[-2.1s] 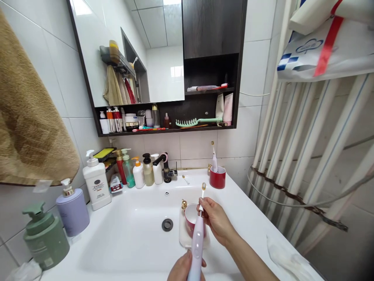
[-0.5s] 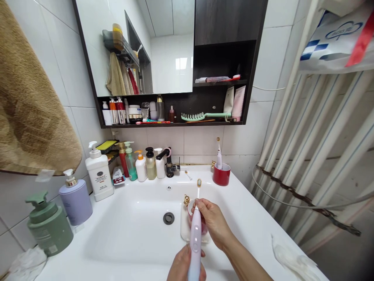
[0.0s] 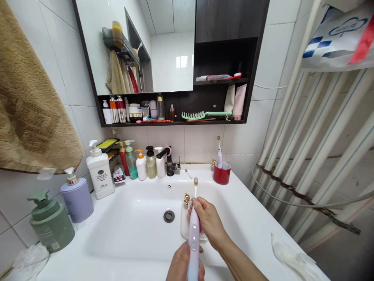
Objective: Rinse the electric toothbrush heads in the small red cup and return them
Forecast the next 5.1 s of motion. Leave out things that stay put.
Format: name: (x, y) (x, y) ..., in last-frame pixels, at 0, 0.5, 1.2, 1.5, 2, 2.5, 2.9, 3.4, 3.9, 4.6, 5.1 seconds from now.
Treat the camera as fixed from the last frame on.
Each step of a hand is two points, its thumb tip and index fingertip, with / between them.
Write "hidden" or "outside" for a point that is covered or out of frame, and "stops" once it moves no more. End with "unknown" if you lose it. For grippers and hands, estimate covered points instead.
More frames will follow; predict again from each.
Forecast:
red cup with gold ornament: (190, 210) (190, 210) (190, 210) (190, 210) (202, 222) (204, 204) (206, 174) (205, 169) stops
pink and blue electric toothbrush handle: (193, 242) (194, 240) (193, 240) (193, 227) (203, 191) (202, 186) (205, 161) (205, 156) stops
white toothbrush head: (196, 188) (197, 189) (196, 188) (194, 183) (219, 152) (202, 161) (206, 143) (204, 141) stops
left hand: (187, 240)/(202, 252) (187, 239)/(203, 252) (188, 239)/(203, 251) (188, 230)/(199, 235) (196, 217)/(196, 205) (199, 207)/(201, 201) (206, 174)/(204, 171) (203, 172)/(202, 164) (210, 150)/(193, 133) (193, 187)/(202, 211) (198, 215)/(203, 230)
right hand: (194, 199)/(192, 211) (196, 202)/(191, 213) (196, 200)/(187, 210) (190, 238)/(188, 225) (206, 184)/(203, 184) (203, 186)/(200, 185) (205, 161)/(203, 162) (205, 157)/(205, 153) (212, 153)/(220, 134) (212, 171)/(213, 184) (223, 175)/(224, 176)

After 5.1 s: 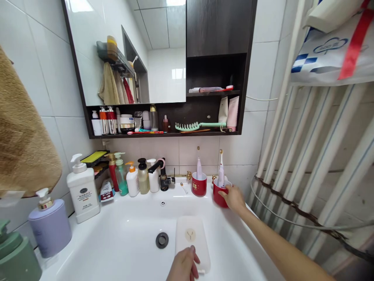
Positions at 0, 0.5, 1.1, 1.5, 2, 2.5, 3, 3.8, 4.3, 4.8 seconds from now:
red cup with gold ornament: (221, 194) (199, 244) (195, 236) stops
cartoon-printed electric toothbrush handle: (221, 176) (197, 217) (185, 263) outside outside outside (180, 268) hidden hidden hidden
white toothbrush head with yellow bristles: (221, 157) (196, 185) (175, 192) (190, 218) (194, 226) (191, 218) (184, 195) (178, 185) (177, 189) (177, 189)
white toothbrush head: (184, 187) (184, 187) (184, 187) (184, 187) (184, 187) (184, 187) (184, 187) (184, 187) (184, 186) (203, 220)
left hand: (193, 244)/(199, 264) (202, 218)/(200, 212) (186, 234)/(185, 225) (193, 274)/outside (186, 279)/outside (188, 274)/outside (172, 260)/outside unknown
right hand: (220, 191)/(221, 192) (202, 249)/(200, 247) (199, 247)/(197, 237) (190, 229)/(184, 236) (194, 236)/(191, 243) (194, 228)/(188, 234) (186, 194)/(186, 196) (178, 187)/(180, 185) (180, 187)/(182, 187) (200, 220)/(202, 233)

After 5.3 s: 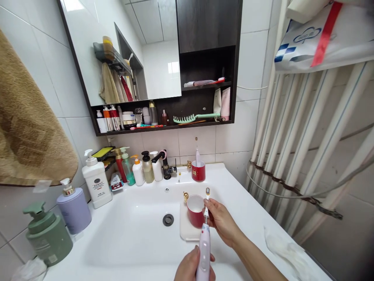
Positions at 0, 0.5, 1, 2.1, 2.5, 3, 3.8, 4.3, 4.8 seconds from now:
red cup with gold ornament: (196, 211) (196, 211) (196, 211) (196, 211) (196, 211) (196, 211) (198, 212) (199, 216) (217, 192)
cartoon-printed electric toothbrush handle: (205, 252) (203, 248) (202, 248) (199, 252) (197, 251) (196, 256) (197, 192) (197, 200) (218, 176)
white toothbrush head: (207, 200) (204, 198) (204, 200) (198, 200) (196, 199) (195, 199) (207, 159) (196, 173) (220, 151)
left hand: (199, 242)/(215, 260) (197, 241)/(214, 260) (197, 239)/(212, 259) (193, 241)/(207, 255) (188, 237)/(205, 252) (187, 237)/(206, 255) (195, 218)/(193, 209) (197, 218)/(196, 214) (216, 193)/(214, 191)
right hand: (205, 199)/(206, 209) (203, 201)/(205, 212) (203, 204)/(203, 214) (199, 208)/(197, 220) (198, 208)/(196, 220) (199, 207)/(197, 220) (201, 174)/(198, 175) (196, 187)/(193, 190) (216, 170)/(213, 171)

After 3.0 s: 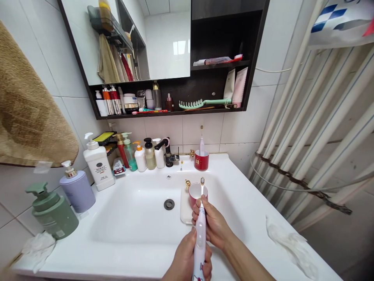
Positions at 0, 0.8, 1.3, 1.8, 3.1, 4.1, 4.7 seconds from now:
red cup with gold ornament: (202, 160) (202, 160) (202, 160) (202, 160) (206, 175) (193, 198) (193, 198)
red cup with gold ornament: (196, 196) (200, 200) (201, 203) (221, 181) (220, 161) stops
pink and blue electric toothbrush handle: (202, 147) (202, 147) (202, 147) (202, 147) (201, 164) (199, 207) (201, 231)
cartoon-printed electric toothbrush handle: (200, 242) (202, 181) (200, 189) (223, 166) (222, 147) stops
white toothbrush head: (202, 132) (202, 132) (202, 132) (202, 132) (200, 143) (201, 154) (201, 177)
white toothbrush head: (202, 188) (214, 148) (201, 162) (227, 141) (225, 131) stops
left hand: (190, 224)/(209, 241) (197, 205)/(196, 196) (199, 205)/(198, 201) (220, 183)/(218, 180) (204, 179)/(205, 174) (186, 198)/(199, 205) (194, 227)/(209, 245)
right hand: (204, 196)/(201, 208) (207, 163)/(203, 164) (200, 176)/(197, 179) (222, 160)/(218, 161) (208, 159)/(208, 154) (199, 177)/(195, 176) (200, 188)/(197, 192)

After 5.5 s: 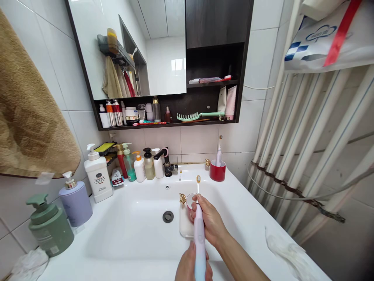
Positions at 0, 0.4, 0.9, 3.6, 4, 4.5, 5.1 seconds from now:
pink and blue electric toothbrush handle: (200, 241) (200, 240) (203, 237) (210, 250) (209, 241) (208, 236) (202, 244)
white toothbrush head: (198, 187) (198, 186) (213, 175) (186, 175) stops
white toothbrush head with yellow bristles: (180, 174) (180, 174) (180, 174) (210, 187) (210, 189) (210, 188) (203, 188)
left hand: (193, 239)/(209, 258) (195, 237)/(209, 259) (197, 236)/(209, 264) (200, 246)/(214, 262) (198, 236)/(214, 257) (200, 239)/(214, 262) (195, 245)/(211, 265)
right hand: (199, 195)/(195, 200) (199, 194)/(194, 197) (204, 180)/(202, 184) (209, 199)/(208, 209) (210, 199)/(206, 207) (210, 193)/(206, 201) (201, 195)/(198, 207)

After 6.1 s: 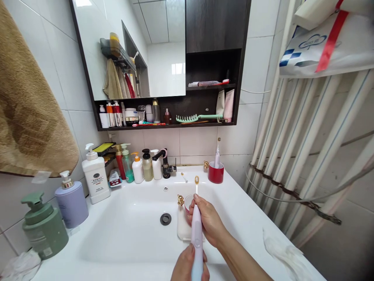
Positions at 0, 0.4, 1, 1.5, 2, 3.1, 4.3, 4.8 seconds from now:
red cup with gold ornament: (189, 209) (189, 209) (199, 198) (201, 170) (199, 168) (200, 172) stops
red cup with gold ornament: (216, 173) (216, 173) (216, 173) (216, 173) (216, 173) hidden (209, 207) (192, 217)
pink and blue electric toothbrush handle: (197, 241) (195, 228) (199, 183) (200, 161) (200, 158) stops
cartoon-printed electric toothbrush handle: (217, 158) (217, 158) (217, 158) (217, 158) (217, 158) (217, 158) (209, 188) (184, 194)
white toothbrush head with yellow bristles: (197, 187) (203, 174) (200, 161) (200, 144) stops
white toothbrush head: (219, 144) (219, 144) (219, 144) (219, 144) (219, 144) (219, 144) (209, 162) (173, 160)
left hand: (191, 241)/(205, 261) (187, 220)/(198, 229) (197, 199)/(197, 197) (201, 172)/(200, 170) (195, 171)/(194, 163) (187, 148)/(202, 169) (200, 196)/(198, 192) (180, 179)/(178, 176)
right hand: (197, 195)/(193, 206) (197, 202)/(197, 211) (198, 178)/(198, 183) (199, 158)/(199, 161) (202, 159)/(202, 154) (215, 152)/(212, 172) (209, 207)/(209, 205) (195, 222)/(193, 219)

